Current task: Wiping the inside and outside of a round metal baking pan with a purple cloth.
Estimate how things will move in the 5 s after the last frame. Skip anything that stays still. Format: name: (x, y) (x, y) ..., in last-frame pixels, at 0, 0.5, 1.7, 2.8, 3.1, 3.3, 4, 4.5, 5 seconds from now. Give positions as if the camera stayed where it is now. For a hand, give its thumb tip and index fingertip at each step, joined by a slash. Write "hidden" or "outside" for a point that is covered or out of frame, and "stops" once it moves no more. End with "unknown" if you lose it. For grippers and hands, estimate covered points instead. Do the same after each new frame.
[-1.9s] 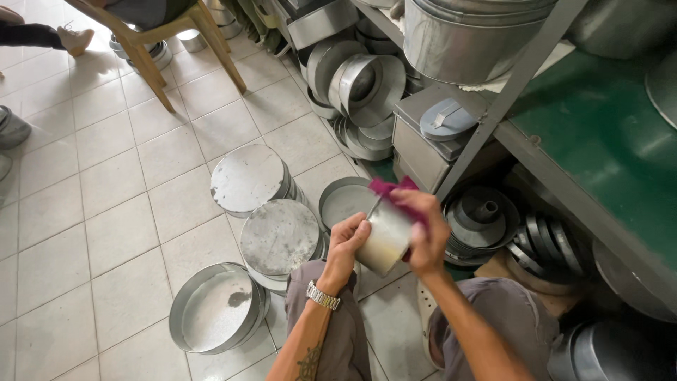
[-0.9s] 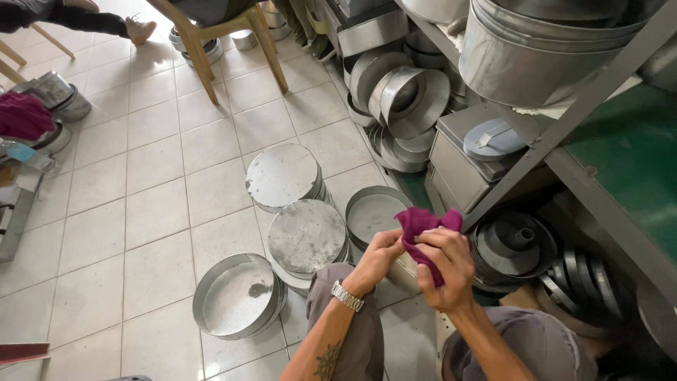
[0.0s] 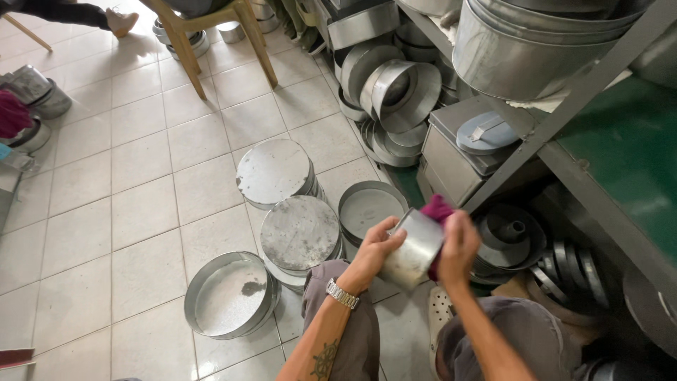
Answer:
small round metal baking pan: (413, 249) (413, 230) (405, 271) (419, 232) (437, 227) (433, 217) (434, 222) (433, 219) (440, 216)
purple cloth: (437, 217) (442, 237) (467, 278) (429, 287) (454, 259) (443, 266) (442, 265) (453, 253) (449, 256)
left hand: (408, 237)/(412, 237) (388, 225)/(393, 229) (364, 209)/(378, 219) (416, 238)/(404, 211) (436, 259)/(422, 215) (435, 256)/(403, 196) (430, 258)/(407, 205) (425, 267)/(406, 214) (431, 262)/(408, 207)
right hand: (457, 222)/(441, 230) (465, 206)/(445, 208) (443, 272)/(443, 266) (420, 285)/(414, 281) (465, 236)/(463, 234) (443, 254)/(443, 249) (436, 254)/(436, 255) (471, 230)/(468, 234) (458, 235)/(463, 235)

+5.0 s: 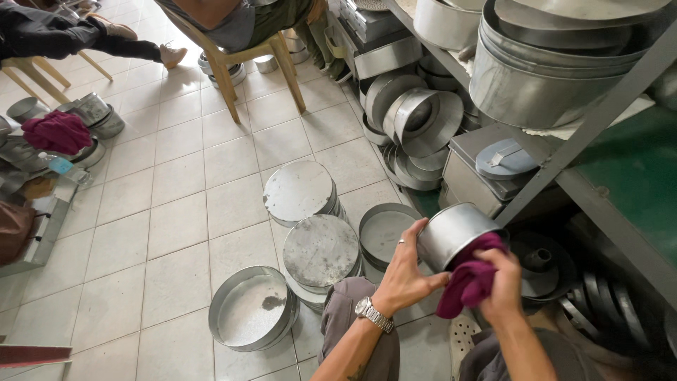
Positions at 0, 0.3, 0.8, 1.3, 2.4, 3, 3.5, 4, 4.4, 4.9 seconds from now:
small round metal baking pan: (460, 237) (455, 240) (458, 234) (447, 235) (445, 248) (453, 241) (435, 248) (432, 257) (431, 263) (423, 243)
purple cloth: (470, 278) (472, 276) (467, 274) (460, 276) (448, 304) (480, 270) (425, 294) (441, 256) (427, 261) (427, 281)
left hand: (450, 282)/(427, 226) (448, 282)/(426, 229) (456, 279)/(424, 223) (446, 274)/(418, 223) (446, 272)/(426, 227) (448, 280)/(428, 220) (428, 256)/(415, 225) (423, 244)/(411, 222) (428, 249)/(418, 229) (405, 235)/(394, 221)
right hand: (479, 258)/(484, 258) (494, 255)/(496, 259) (467, 265)/(469, 266) (467, 262)/(472, 259) (436, 298)/(433, 297) (496, 257)/(496, 254) (425, 302)/(424, 306) (442, 272)/(435, 244) (444, 274)/(423, 258) (420, 315)/(413, 289)

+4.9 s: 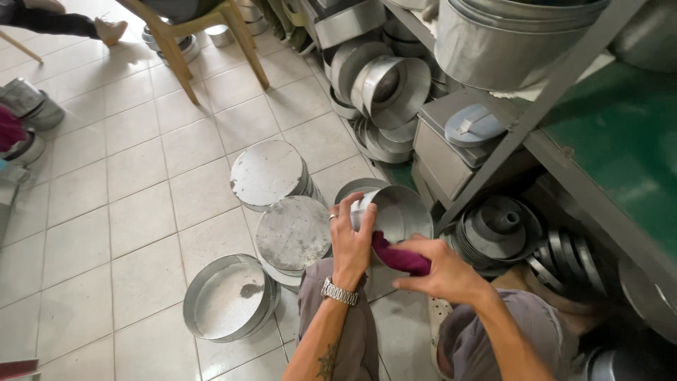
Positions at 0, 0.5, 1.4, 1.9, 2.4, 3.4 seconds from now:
small round metal baking pan: (394, 218) (407, 250) (409, 225) (395, 246) (417, 233) (412, 233)
purple cloth: (400, 256) (447, 241) (441, 192) (413, 207) (439, 195) (438, 236)
left hand: (375, 212)/(363, 198) (415, 248)/(396, 246) (384, 219)/(383, 235) (386, 226)/(395, 233) (391, 230)/(390, 242) (408, 234)/(405, 238)
right hand: (395, 290)/(387, 265) (432, 256)/(431, 237) (455, 201)/(443, 201) (405, 253)/(394, 226) (459, 195)/(436, 198) (453, 203)/(435, 209)

